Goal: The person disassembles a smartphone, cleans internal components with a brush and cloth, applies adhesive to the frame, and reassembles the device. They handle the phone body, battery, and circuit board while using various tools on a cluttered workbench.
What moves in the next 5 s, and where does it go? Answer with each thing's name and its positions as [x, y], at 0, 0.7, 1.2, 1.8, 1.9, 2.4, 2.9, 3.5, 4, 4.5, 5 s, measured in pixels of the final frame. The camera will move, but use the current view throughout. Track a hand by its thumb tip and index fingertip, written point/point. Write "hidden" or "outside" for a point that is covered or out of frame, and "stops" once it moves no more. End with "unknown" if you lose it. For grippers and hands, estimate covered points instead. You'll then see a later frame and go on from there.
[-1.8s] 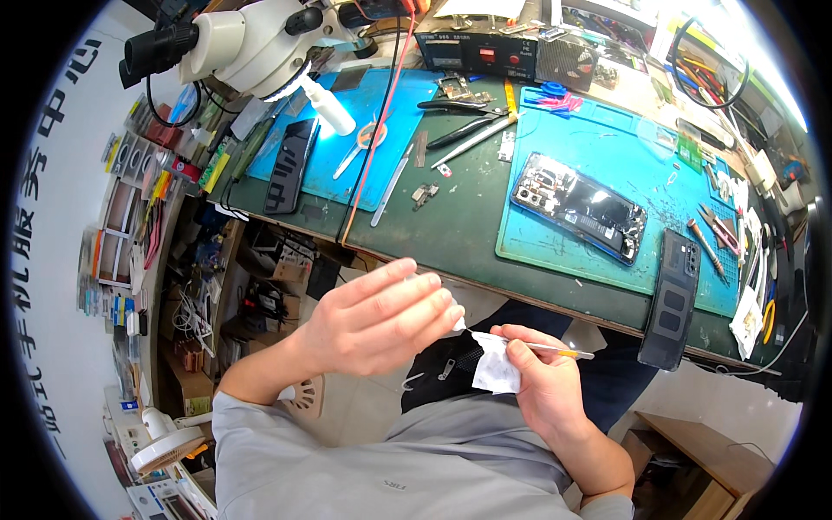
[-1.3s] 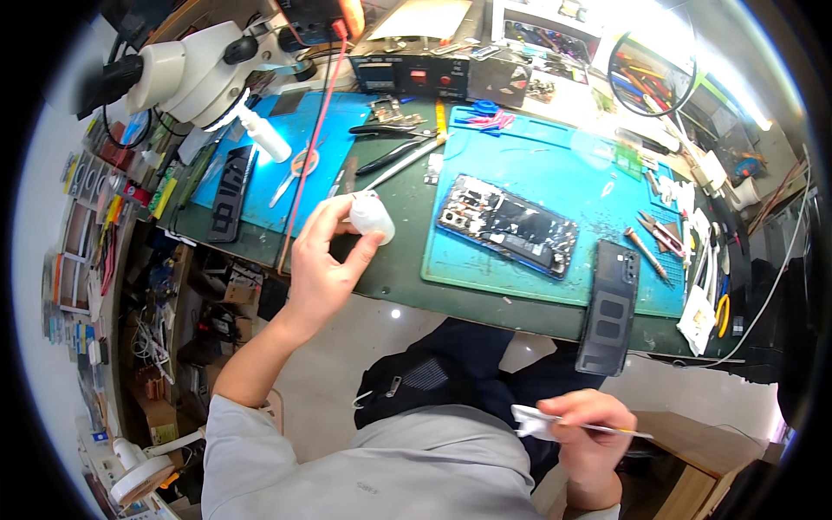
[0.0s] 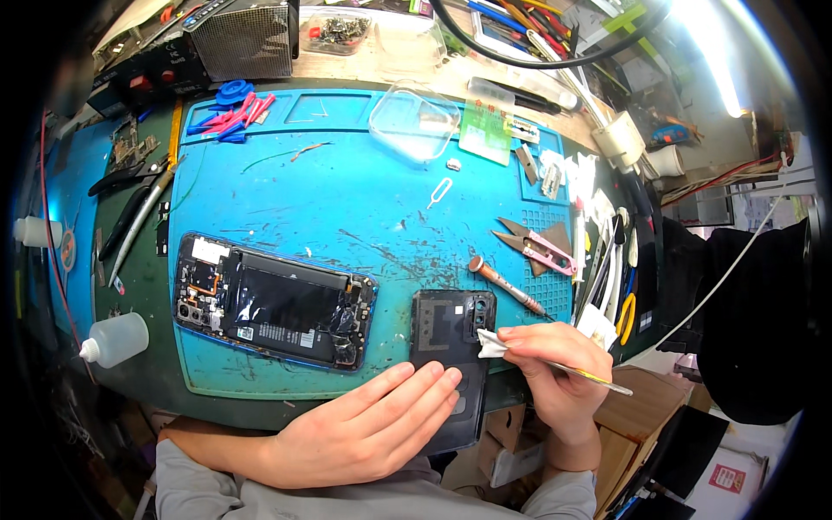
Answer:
small white cleaning cloth: [491, 344] [489, 344] [487, 344] [490, 344] [495, 343] [507, 346] [492, 342] [517, 365] [489, 346] [492, 425] [491, 348]
thin metal tool with yellow band: [578, 373] [582, 371] [581, 370] [578, 353] [566, 337] [582, 348] [577, 356] [578, 348] [575, 362] [599, 417] [571, 390]
right hand: [505, 349]/[512, 346] [504, 349]/[507, 341] [505, 347]/[507, 339] [507, 345]/[511, 336] [514, 339]/[517, 332] [526, 345]/[533, 336] [507, 346]/[512, 337] [541, 356]/[547, 350] [504, 350]/[506, 339] [507, 412]/[511, 404] [506, 363]/[509, 352]

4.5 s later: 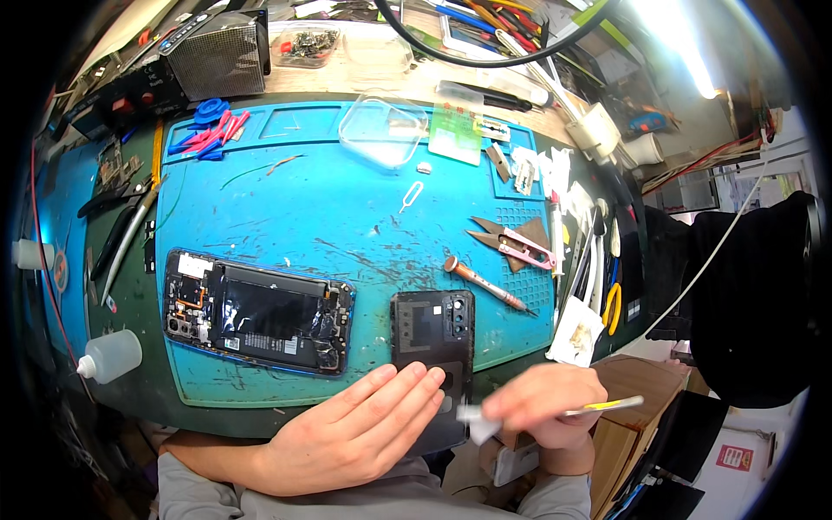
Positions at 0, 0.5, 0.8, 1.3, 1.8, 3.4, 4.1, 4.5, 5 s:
small white cleaning cloth: [480, 422] [474, 346] [513, 370] [513, 437] [512, 454] hidden hidden hidden hidden
thin metal tool with yellow band: [588, 408] [558, 383] [584, 358] [580, 418] [580, 428] [589, 334] [692, 251] [670, 340] hidden
phone back cover, blue outside and black inside: [433, 364] [431, 365] [430, 375] [387, 356] [400, 390] [424, 352] [456, 368] stops
left hand: [400, 427]/[425, 394] [397, 426]/[424, 395] [396, 433]/[424, 403] [322, 402]/[362, 372] [342, 434]/[373, 401] [376, 399]/[428, 373] [397, 439]/[447, 444] [218, 443]/[221, 463] [132, 429]/[109, 379]
right hand: [495, 409]/[497, 400] [490, 360]/[492, 349] [535, 364]/[544, 357] [530, 427]/[539, 400] [523, 442]/[529, 420] [579, 301]/[594, 279] [651, 231]/[641, 217] [673, 291]/[660, 273] [621, 262]/[618, 250]

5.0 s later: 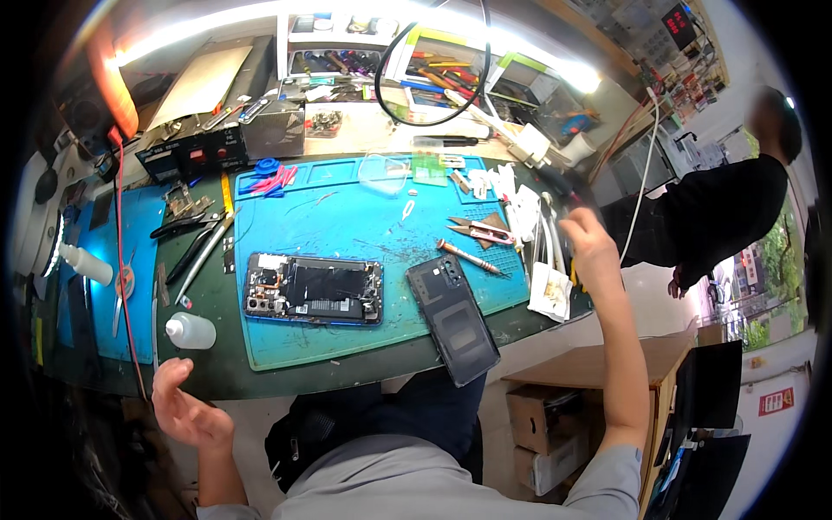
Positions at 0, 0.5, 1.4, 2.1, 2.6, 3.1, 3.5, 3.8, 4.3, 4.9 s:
translucent needle-tip squeeze bottle: [191, 331] [191, 331] [191, 331] [241, 394] [254, 404] [258, 407] [254, 406] [252, 405] [225, 402] [233, 399]
small white cleaning cloth: hidden [538, 212] [337, 453] [336, 431] [332, 431] [328, 428] [325, 426] [320, 427] [318, 429] [328, 424]
left hand: [192, 409]/[171, 370] [193, 397]/[162, 371] [341, 465]/[338, 463] [236, 394]/[243, 373] [249, 406]/[257, 391] [251, 408]/[261, 395] [249, 406]/[257, 396] [248, 405]/[253, 396] [244, 421]/[259, 407] [225, 392]/[233, 383]
right hand: [573, 234]/[567, 225] [553, 210]/[549, 213] [328, 447]/[319, 444] [323, 411]/[303, 403] [319, 410]/[297, 402] [313, 406]/[292, 399] [312, 406]/[291, 399] [308, 408]/[287, 401] [300, 408]/[282, 402] [319, 407]/[298, 397]

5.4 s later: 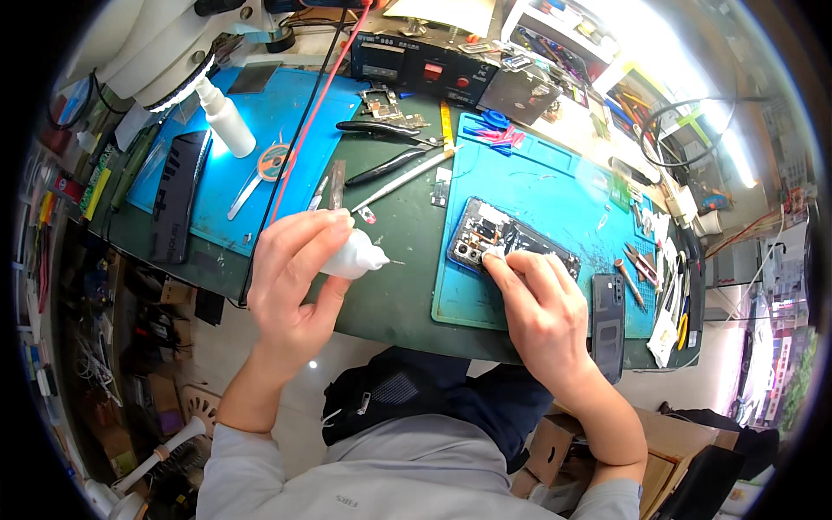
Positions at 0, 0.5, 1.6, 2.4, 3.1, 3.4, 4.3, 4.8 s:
translucent needle-tip squeeze bottle: [351, 255] [365, 265] [174, 201] [212, 181] stops
small white cleaning cloth: [494, 253] [490, 256] [710, 279] hidden hidden hidden hidden hidden
phone back cover, blue outside and black inside: [607, 325] [607, 325] [607, 325] [601, 327] [550, 370] [551, 382] [543, 373] [601, 341]
left hand: [350, 266]/[349, 226] [344, 271]/[359, 234] [177, 213]/[149, 186] [184, 222]/[129, 194] [556, 384]/[562, 361] [554, 402]/[561, 374] [543, 383]/[554, 349] [596, 354]/[598, 275]
right hand: [510, 295]/[498, 254] [508, 302]/[496, 257] [709, 299]/[714, 288] [595, 359]/[623, 317] [567, 388]/[562, 370] [570, 384]/[568, 385] [666, 333]/[674, 307] [667, 296]/[672, 286]

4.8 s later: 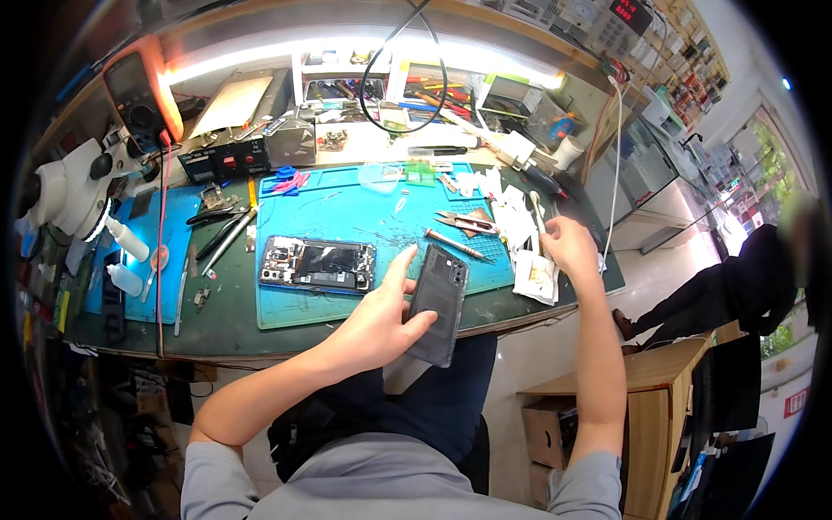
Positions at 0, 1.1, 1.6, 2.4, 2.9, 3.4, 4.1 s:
translucent needle-tip squeeze bottle: [125, 279] [129, 288] [210, 395] [206, 392] [123, 290] [122, 277] [122, 277]
phone back cover, blue outside and black inside: [437, 305] [434, 294] [434, 294] [434, 294] [434, 294] [434, 294] [290, 361]
white toothbrush: hidden [350, 344] [295, 420] [295, 423] [294, 409] [489, 323] [364, 352]
left hand: [436, 319]/[413, 252] [140, 292]/[118, 271] [201, 401]/[201, 387] [200, 400]/[202, 382] [130, 297]/[116, 281] [123, 287]/[89, 270] [294, 380]/[308, 353]
right hand: [545, 238]/[549, 228] [384, 384]/[357, 347] [313, 429]/[285, 411] [313, 429]/[284, 412] [315, 435]/[293, 402] [448, 341]/[467, 342] [398, 373]/[373, 352]

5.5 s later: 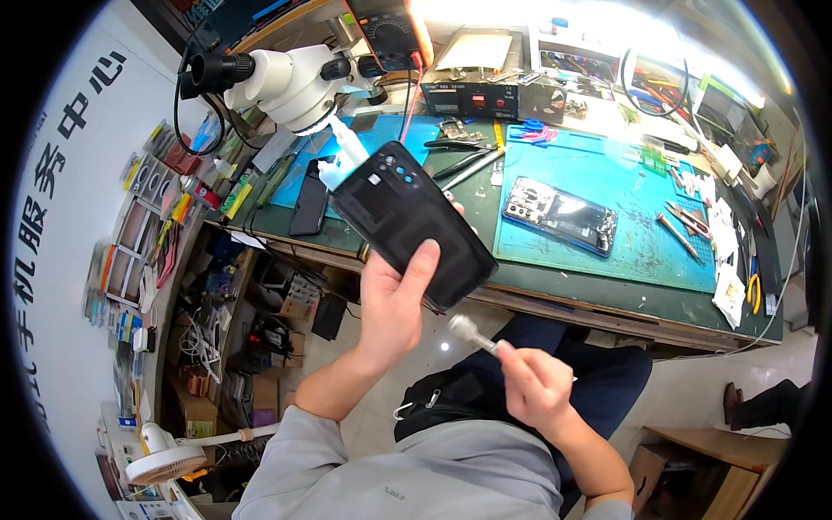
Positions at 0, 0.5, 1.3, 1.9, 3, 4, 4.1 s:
phone back cover, blue outside and black inside: [413, 226] [413, 231] [477, 332] [469, 290] [375, 283] [403, 278] [405, 278]
white toothbrush: [491, 346] [488, 342] [563, 278] [501, 369] [448, 353] [472, 353] [463, 357]
left hand: [432, 242]/[438, 203] [424, 243]/[430, 208] [466, 342]/[485, 343] [459, 301]/[478, 296] [370, 295]/[393, 274] [392, 283]/[414, 255] [392, 281]/[419, 254]
right hand: [509, 364]/[494, 344] [514, 367]/[495, 341] [559, 311]/[563, 273] [535, 381]/[512, 366] [481, 375]/[454, 352] [502, 374]/[487, 342] [493, 379]/[475, 349]

